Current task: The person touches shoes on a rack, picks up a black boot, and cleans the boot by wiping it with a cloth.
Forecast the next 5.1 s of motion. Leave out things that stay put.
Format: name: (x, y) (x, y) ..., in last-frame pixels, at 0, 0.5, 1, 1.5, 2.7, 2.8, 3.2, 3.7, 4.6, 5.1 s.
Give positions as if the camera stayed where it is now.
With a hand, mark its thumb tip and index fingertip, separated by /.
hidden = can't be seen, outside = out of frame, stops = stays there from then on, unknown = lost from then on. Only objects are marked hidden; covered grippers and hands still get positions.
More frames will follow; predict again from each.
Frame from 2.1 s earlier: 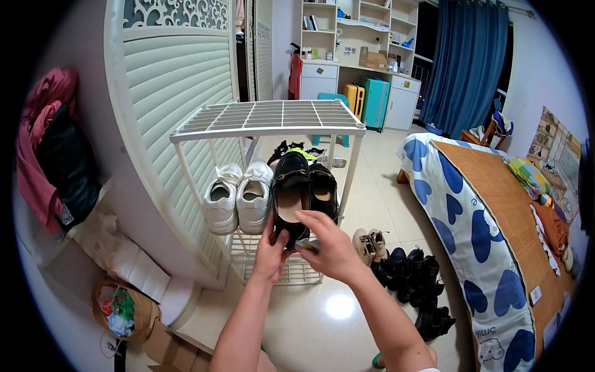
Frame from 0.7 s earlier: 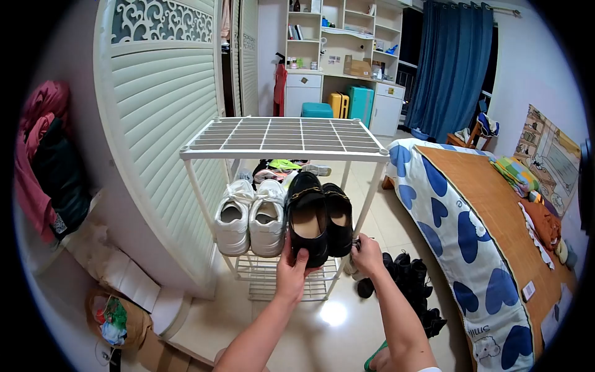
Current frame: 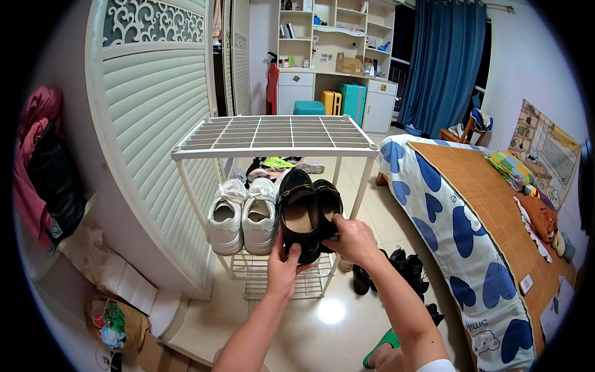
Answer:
black loafer with gold chain: (328, 210) (329, 205) (332, 209) (332, 214) (333, 219) (333, 219) (332, 219) (330, 218) (329, 224) (329, 224)
gray cleaning cloth: hidden hidden hidden (337, 247) (342, 264) (343, 264) (334, 262) (343, 272) (355, 287) (333, 317)
left hand: (297, 243)/(284, 228) (293, 239)/(283, 223) (292, 239)/(281, 223) (294, 234)/(287, 222) (307, 251)/(285, 227) (305, 251)/(285, 229) (303, 254)/(285, 232) (307, 257)/(283, 234) (312, 271)/(277, 254) (326, 306)/(333, 311)
right hand: (327, 244)/(336, 227) (324, 240)/(331, 224) (325, 251)/(337, 237) (325, 248)/(338, 237) (327, 260)/(351, 222) (326, 261)/(347, 223) (319, 258)/(350, 219) (325, 255)/(344, 222) (351, 270)/(371, 249) (338, 295)/(336, 297)

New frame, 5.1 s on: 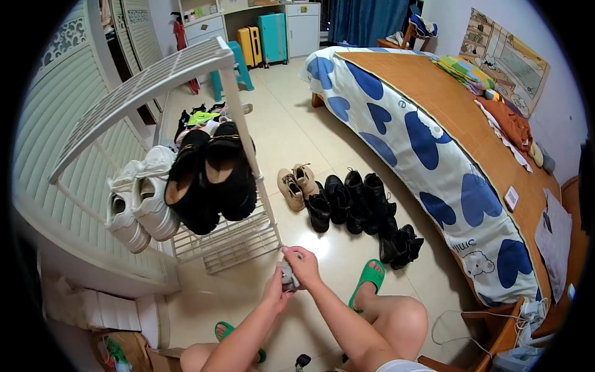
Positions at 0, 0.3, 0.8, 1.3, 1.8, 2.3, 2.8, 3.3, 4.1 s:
gray cleaning cloth: (289, 276) (283, 277) (314, 232) (312, 267) (310, 300) (306, 339) (315, 347) (325, 305) (308, 290)
black lace-up boot: (318, 209) (318, 209) (318, 204) (319, 211) (314, 261) (306, 291) (307, 297) (307, 299) (288, 280)
left hand: (277, 264)/(289, 267) (269, 268)/(281, 264) (293, 273)/(295, 274) (305, 280)/(308, 280) (302, 299)/(303, 297) (300, 310)/(301, 312) (312, 313)/(309, 318) (313, 310)/(307, 316) (273, 303)/(293, 295)
right hand: (283, 251)/(284, 252) (277, 269)/(279, 260) (315, 230)/(314, 220) (323, 228)/(323, 225) (311, 293)/(311, 284) (301, 335)/(300, 323) (305, 342)/(300, 337) (329, 289)/(327, 291) (303, 290)/(318, 273)

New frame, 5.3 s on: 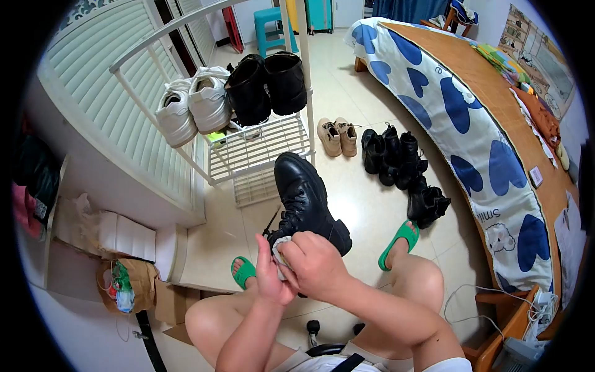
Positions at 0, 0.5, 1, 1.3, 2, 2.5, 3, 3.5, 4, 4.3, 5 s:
gray cleaning cloth: (282, 251) (289, 244) (288, 281) (321, 238) (302, 263) (330, 233) (334, 236) (373, 257) (352, 264) (381, 252) (384, 258)
black lace-up boot: (307, 206) (308, 209) (290, 218) (294, 221) (292, 218) (291, 217) (297, 215) (277, 216) (279, 218) (304, 210) (308, 261)
left hand: (248, 237)/(288, 228) (251, 243)/(298, 230) (243, 249)/(287, 228) (257, 250)/(291, 226) (260, 248)/(286, 231) (259, 254)/(286, 234) (250, 254)/(279, 235) (217, 246)/(244, 217) (230, 250)/(263, 226) (253, 248)/(275, 259) (281, 258)/(289, 237)
right hand: (283, 263)/(283, 251) (302, 257)/(291, 243) (295, 295)/(286, 281) (324, 251)/(321, 230) (305, 274)/(301, 259) (332, 234)/(331, 220) (332, 229)/(332, 221) (360, 230)/(350, 230) (344, 225)/(331, 238) (372, 227)/(362, 208) (360, 252)/(352, 227)

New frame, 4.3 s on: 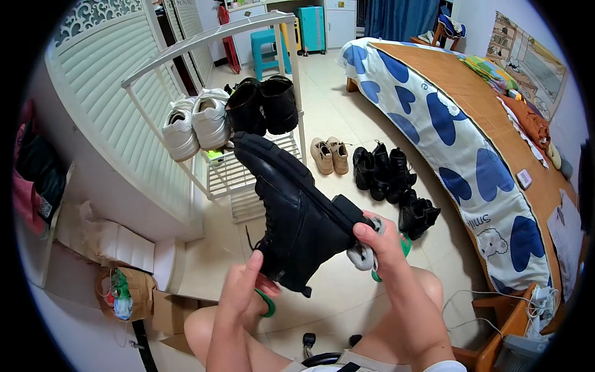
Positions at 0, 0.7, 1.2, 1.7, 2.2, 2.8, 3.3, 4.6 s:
gray cleaning cloth: (364, 251) (368, 258) (339, 233) (326, 229) (317, 242) (355, 203) (309, 226) (303, 230)
black lace-up boot: (295, 216) (299, 262) (291, 257) (279, 256) (279, 250) (288, 228) (282, 229) (279, 235)
left hand: (250, 250)/(270, 262) (275, 259)/(282, 243) (274, 245)/(273, 240) (260, 246)/(252, 236) (264, 237)/(259, 227) (277, 215)/(269, 206) (286, 215)/(279, 210) (289, 231)/(269, 220)
right hand: (354, 228)/(347, 214) (345, 251)/(339, 232) (333, 232)/(348, 210) (321, 229)/(336, 204) (315, 245)/(326, 220) (348, 200)/(352, 196) (315, 236)/(311, 216) (315, 240)/(304, 226)

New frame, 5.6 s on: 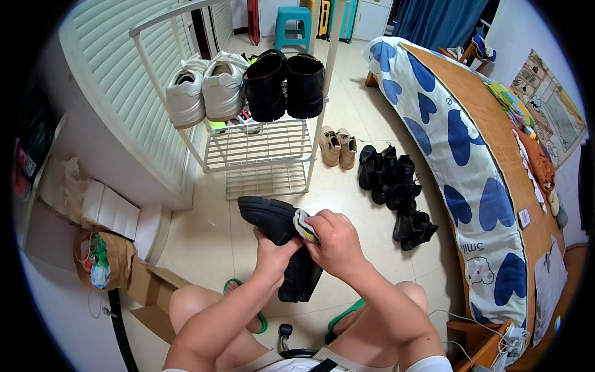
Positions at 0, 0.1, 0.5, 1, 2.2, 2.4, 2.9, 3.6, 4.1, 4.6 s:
gray cleaning cloth: (305, 225) (299, 222) (306, 227) (307, 228) (339, 213) (313, 224) (310, 221) (317, 217) (308, 211) (308, 214)
black lace-up boot: (284, 237) (283, 237) (276, 232) (276, 232) (275, 226) (279, 227) (276, 227) (272, 228) stops
left hand: (304, 236)/(279, 218) (307, 239)/(279, 220) (292, 232)/(266, 211) (286, 233)/(267, 210) (275, 217)/(260, 199) (283, 220)/(266, 201) (274, 216)/(267, 204) (257, 211)/(258, 204) (267, 215)/(262, 205) (267, 214)/(260, 203)
right hand: (308, 238)/(307, 223) (304, 235)/(303, 217) (314, 242)/(311, 225) (313, 241)/(310, 225) (336, 224)/(338, 204) (326, 231)/(319, 214) (322, 223)/(321, 212) (324, 223)/(324, 212) (319, 218)/(315, 201) (317, 222)/(316, 209)

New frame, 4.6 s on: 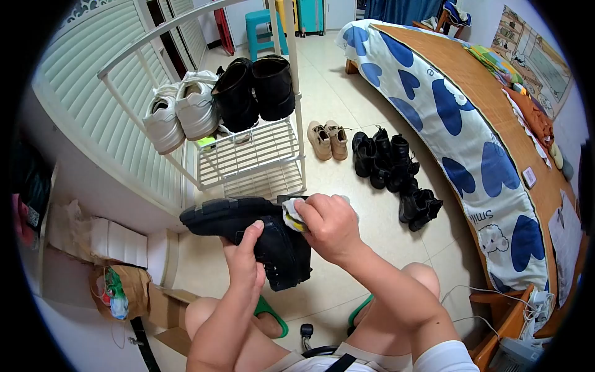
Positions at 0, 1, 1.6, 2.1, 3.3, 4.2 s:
gray cleaning cloth: (295, 214) (326, 214) (319, 221) (302, 219) (348, 224) (328, 241)
black lace-up boot: (262, 234) hidden (269, 232) (274, 231) (296, 231) (322, 264)
right hand: (306, 220)/(301, 207) (322, 210)/(328, 201) (314, 220)/(319, 210) (303, 231)/(309, 215) (318, 217)/(319, 203) (317, 271)/(315, 232)

